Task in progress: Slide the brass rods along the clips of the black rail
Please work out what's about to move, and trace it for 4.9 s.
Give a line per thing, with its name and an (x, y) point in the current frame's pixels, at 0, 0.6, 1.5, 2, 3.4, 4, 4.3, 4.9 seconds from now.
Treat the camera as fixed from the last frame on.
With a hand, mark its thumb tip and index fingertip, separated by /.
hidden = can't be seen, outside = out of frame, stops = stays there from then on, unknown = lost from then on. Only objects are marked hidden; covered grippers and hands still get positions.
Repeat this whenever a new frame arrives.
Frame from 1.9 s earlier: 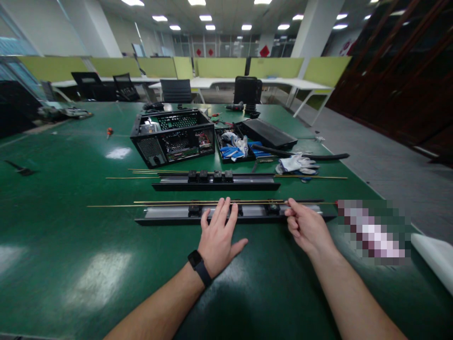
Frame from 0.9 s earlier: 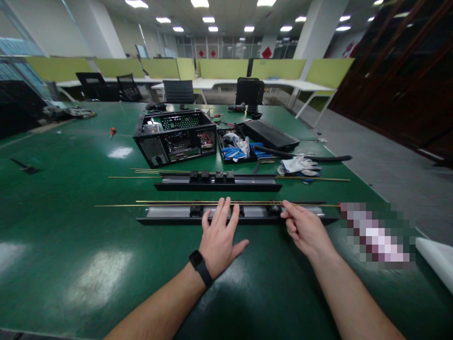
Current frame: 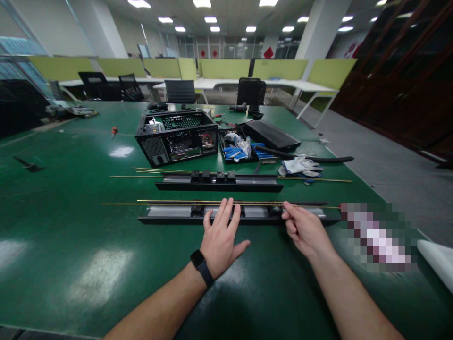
long thin brass rod: (248, 204) (255, 205) (260, 205) (264, 205) (271, 205) (272, 205) (279, 205) (281, 205)

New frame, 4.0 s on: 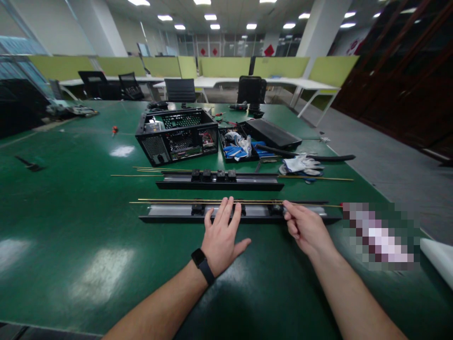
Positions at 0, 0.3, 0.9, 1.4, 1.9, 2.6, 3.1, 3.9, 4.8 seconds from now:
long thin brass rod: (273, 204) (280, 204) (282, 204) (290, 204) (295, 204) (299, 204) (300, 204) (306, 205) (310, 205)

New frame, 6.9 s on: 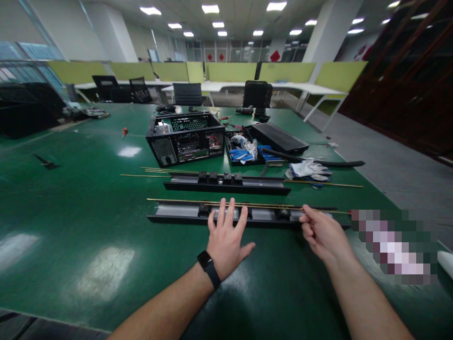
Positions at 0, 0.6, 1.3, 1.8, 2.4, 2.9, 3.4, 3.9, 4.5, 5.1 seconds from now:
long thin brass rod: (340, 212) (328, 211) (324, 210) (299, 209) (275, 207) (261, 207) (255, 207) (243, 207) (237, 206) (241, 206)
right hand: (302, 204)/(306, 212) (292, 206)/(296, 213) (307, 203)/(307, 209) (310, 206)/(311, 209) (302, 207)/(308, 214) (296, 205)/(299, 213) (302, 206)/(301, 210) stops

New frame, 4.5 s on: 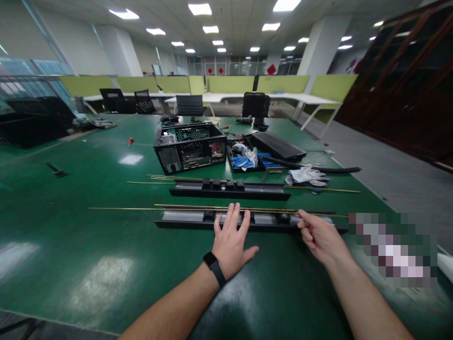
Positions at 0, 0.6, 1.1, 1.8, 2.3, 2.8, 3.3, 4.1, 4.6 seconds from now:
long thin brass rod: (240, 212) (244, 211) (243, 213) (240, 213) (235, 213) (227, 212) (218, 211) (205, 211) (194, 211)

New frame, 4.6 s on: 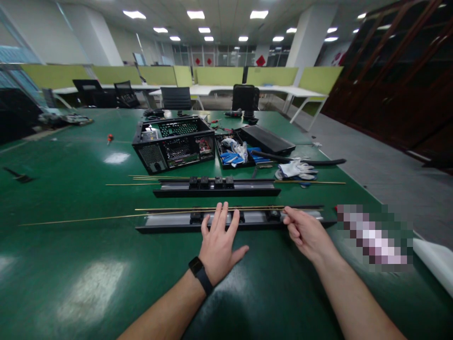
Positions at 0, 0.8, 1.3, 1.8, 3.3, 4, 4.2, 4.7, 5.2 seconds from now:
long thin brass rod: (179, 213) (176, 213) (169, 213) (177, 213) (169, 214) (165, 213) stops

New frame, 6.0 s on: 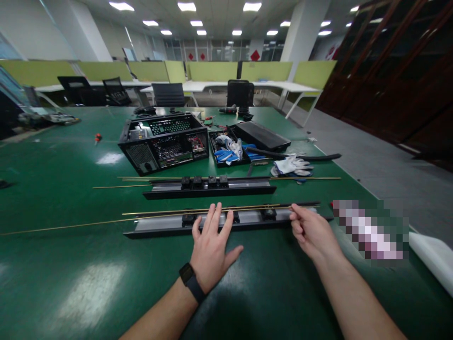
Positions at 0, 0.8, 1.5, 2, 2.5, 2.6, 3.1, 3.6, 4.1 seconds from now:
long thin brass rod: (159, 217) (172, 215) (180, 215) (177, 215) (183, 215) (180, 215) stops
right hand: (291, 203)/(296, 211) (290, 202)/(293, 209) (288, 203)/(291, 209) (282, 204)/(285, 213) (283, 203)/(284, 210) (283, 204)/(285, 210) (281, 203)/(284, 212) (283, 203)/(285, 210) (279, 204)/(281, 211)

